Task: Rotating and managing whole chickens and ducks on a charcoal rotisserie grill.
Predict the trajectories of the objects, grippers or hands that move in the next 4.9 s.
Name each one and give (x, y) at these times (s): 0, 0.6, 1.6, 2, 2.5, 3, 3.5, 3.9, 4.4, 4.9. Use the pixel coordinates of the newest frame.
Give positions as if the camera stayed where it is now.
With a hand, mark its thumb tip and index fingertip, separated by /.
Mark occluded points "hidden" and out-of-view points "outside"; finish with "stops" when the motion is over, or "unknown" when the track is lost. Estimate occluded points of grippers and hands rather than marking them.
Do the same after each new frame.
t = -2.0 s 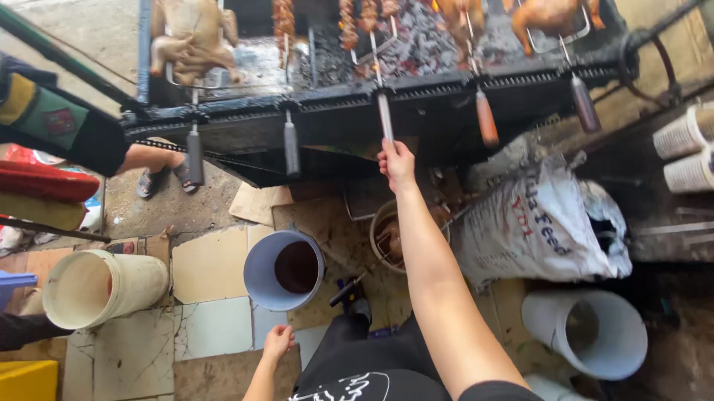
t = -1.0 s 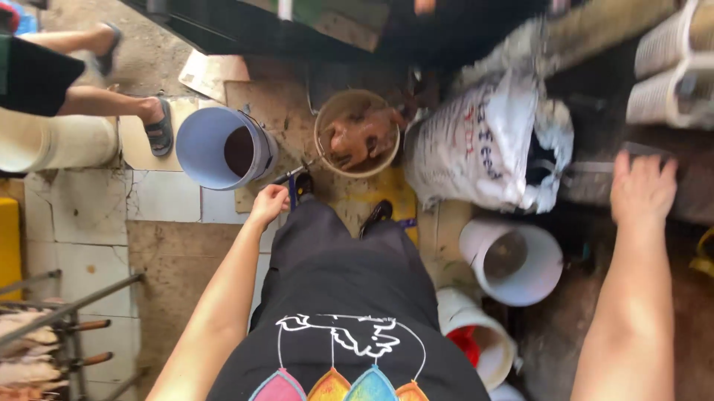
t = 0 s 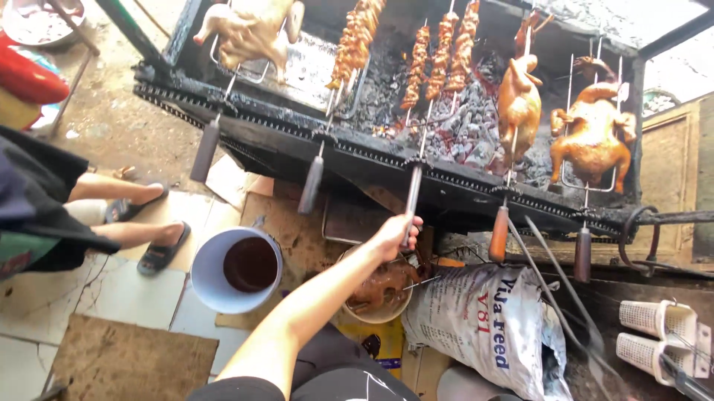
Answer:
long metal charcoal tongs: (527, 298) (465, 138) (452, 137) (480, 136) (480, 139) (474, 120) (464, 137) (464, 123) (465, 126) (472, 111)
silver-handled three-prong spit of meat pieces: (440, 72) (433, 47) (425, 51) (426, 56) (426, 51) (430, 55) (432, 53) stops
large black charcoal lump: hidden (433, 93) (450, 90) (457, 89) (439, 107) (442, 100) hidden hidden hidden hidden
left hand: (408, 210)/(416, 222) (384, 182)/(387, 195) (389, 185)/(393, 198) (387, 187)/(390, 201) stops

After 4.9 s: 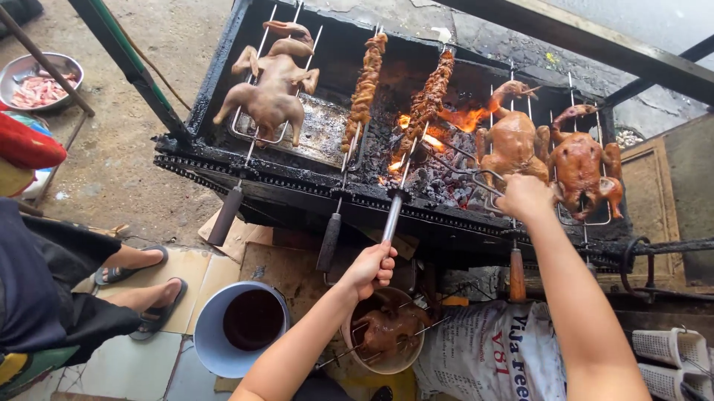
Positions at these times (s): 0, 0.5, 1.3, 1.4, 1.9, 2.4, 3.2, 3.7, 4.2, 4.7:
long metal charcoal tongs: (463, 164) (448, 163) (540, 317) (536, 318) (535, 322) outside (528, 356) (540, 364) stops
silver-handled three-prong spit of meat pieces: (424, 109) (428, 109) (437, 118) (436, 115) (443, 127) stops
golden roast duck on orange-handled spit: (513, 147) (513, 147) (513, 147) (513, 147) (513, 147) (513, 147) (513, 147) (511, 158) (516, 149) (579, 218)
left hand: (387, 241)/(391, 254) (392, 240)/(396, 254) (425, 271)/(413, 263) (426, 277)/(412, 265) (388, 287)/(393, 295) (302, 322)/(301, 324) (352, 374)/(345, 374) (318, 379)/(313, 379) outside (479, 375)/(475, 374)
right hand: (502, 201)/(507, 188) (459, 194)/(460, 185) outside outside outside outside outside (497, 275)/(504, 279) (487, 257)/(489, 262) (509, 380)/(513, 385)

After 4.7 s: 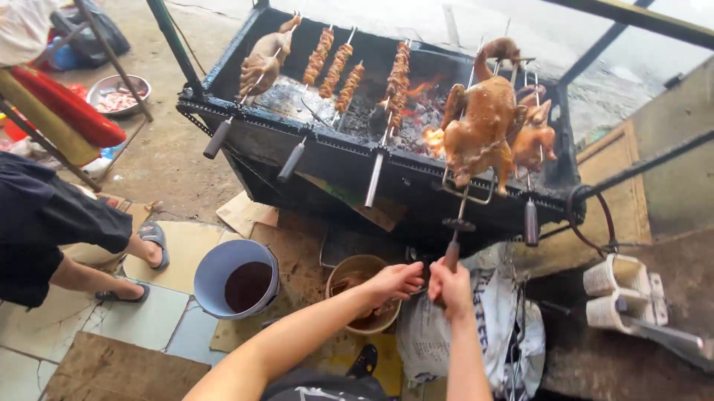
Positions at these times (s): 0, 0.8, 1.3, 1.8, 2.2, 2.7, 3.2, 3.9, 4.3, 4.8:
golden roast duck on orange-handled spit: (485, 128) (461, 195) (449, 204) (455, 203) (455, 214) (458, 223) (489, 206) (467, 167) (465, 160) (471, 175)
left hand: (414, 270)/(416, 278) (383, 359)/(394, 344) (341, 364)/(347, 363) (384, 384)/(391, 386) (370, 388)/(380, 389) (369, 400)/(381, 398) (409, 370)/(420, 371) (371, 337)/(372, 363) (368, 335)/(377, 352) (353, 345)/(362, 346)
right hand: (434, 264)/(437, 267) (372, 332)/(372, 338) (370, 312)/(374, 320) (388, 305)/(395, 310) (398, 297)/(403, 302) (403, 324)/(410, 329) (408, 329)/(417, 337) (362, 332)/(382, 331) (361, 327)/(381, 324) (386, 325)/(390, 334)

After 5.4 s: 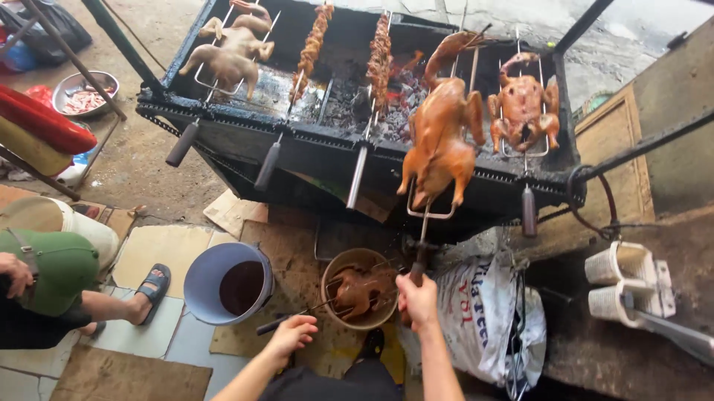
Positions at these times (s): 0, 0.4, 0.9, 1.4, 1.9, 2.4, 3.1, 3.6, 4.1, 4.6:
black-handled three-prong spit of meat pieces: (311, 53) (311, 53) (311, 53) (311, 53) (311, 53) (311, 53) (316, 54) (339, 37) (458, 61) (479, 56)
golden roast duck on orange-handled spit: (443, 139) (455, 90) (449, 98) (449, 96) stops
left hand: (310, 329)/(315, 323) (343, 312)/(347, 307) (350, 295)/(353, 291) (362, 292)/(367, 290) (355, 280)/(361, 281) (322, 278)/(331, 279) (258, 277)/(266, 275) (280, 261)/(288, 261) (338, 192)/(350, 204) (354, 167)/(376, 185)
right hand: (399, 277)/(402, 284) (434, 179)/(441, 185) (442, 175)/(434, 180) (445, 184)/(424, 191) (412, 254)/(396, 261) (353, 218)/(343, 226) (272, 156)/(277, 160) (318, 159)/(326, 162) (406, 231)/(410, 235) (425, 234)/(429, 239)

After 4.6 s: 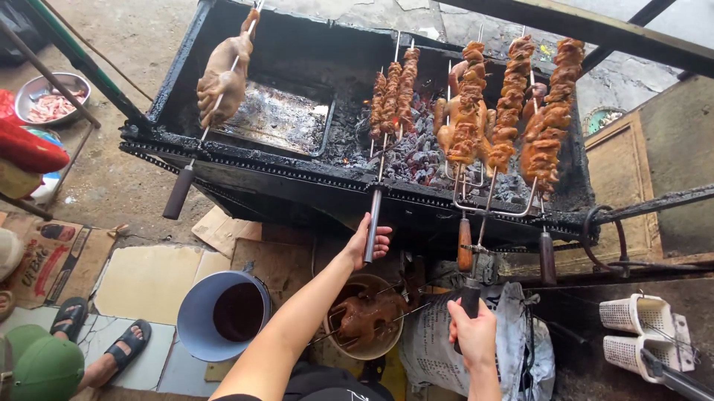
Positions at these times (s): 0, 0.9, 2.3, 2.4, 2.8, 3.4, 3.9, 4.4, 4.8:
silver-handled three-prong spit of meat pieces: (390, 102) (336, 66) (315, 82) (320, 83) (327, 74) (499, 113) (531, 123) (465, 112) (455, 110)
black-handled three-prong spit of meat pieces: (509, 111) (420, 94) (388, 108) stops
golden roast duck on orange-handled spit: (463, 125) (463, 125) (463, 125) (463, 125) (463, 125) (453, 137) (445, 103) (324, 79) (276, 69)
left hand: (366, 213)/(389, 231) (322, 208)/(315, 212) (295, 211)/(286, 210) (297, 213)/(285, 204) (305, 233)/(303, 217) (466, 248)/(461, 253) (418, 222)/(406, 223) (307, 229)/(305, 226) (257, 219)/(256, 217)
right hand: (451, 302)/(455, 308) (406, 231)/(410, 236) (377, 246)/(374, 248) (348, 239)/(346, 238) (309, 186)/(311, 193) (482, 302)/(487, 309) (508, 275)/(513, 282) (445, 232)/(448, 239) (444, 228)/(455, 227)

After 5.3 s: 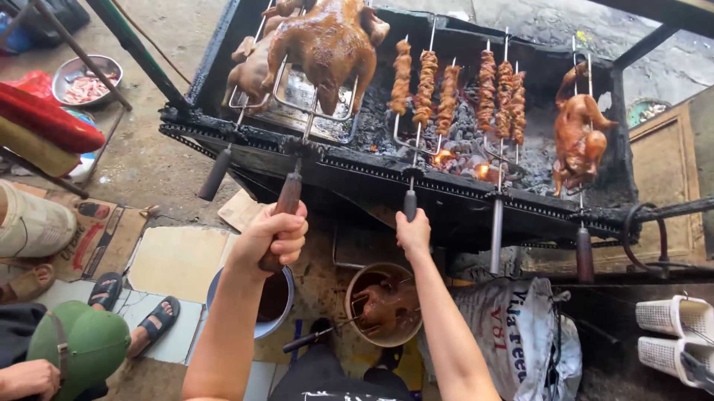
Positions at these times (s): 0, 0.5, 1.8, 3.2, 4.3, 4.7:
black-handled three-prong spit of meat pieces: (424, 91) (366, 46) (341, 69) stops
golden roast duck on orange-handled spit: (329, 50) (272, 22) (400, 78) (425, 103) stops
browned roast duck on dark-handled spit: (579, 139) (579, 139) (579, 139) (579, 139) (565, 133) (585, 176)
left hand: (299, 222)/(296, 219) (265, 211)/(262, 210) (387, 188)/(380, 190) (319, 296)/(321, 302) (378, 329)/(377, 328) (507, 334)/(504, 334)
right hand: (401, 215)/(412, 214) (370, 185)/(369, 183) (385, 311)/(378, 310) (483, 325)/(483, 318) (551, 243)/(559, 246) (528, 321)/(529, 324)

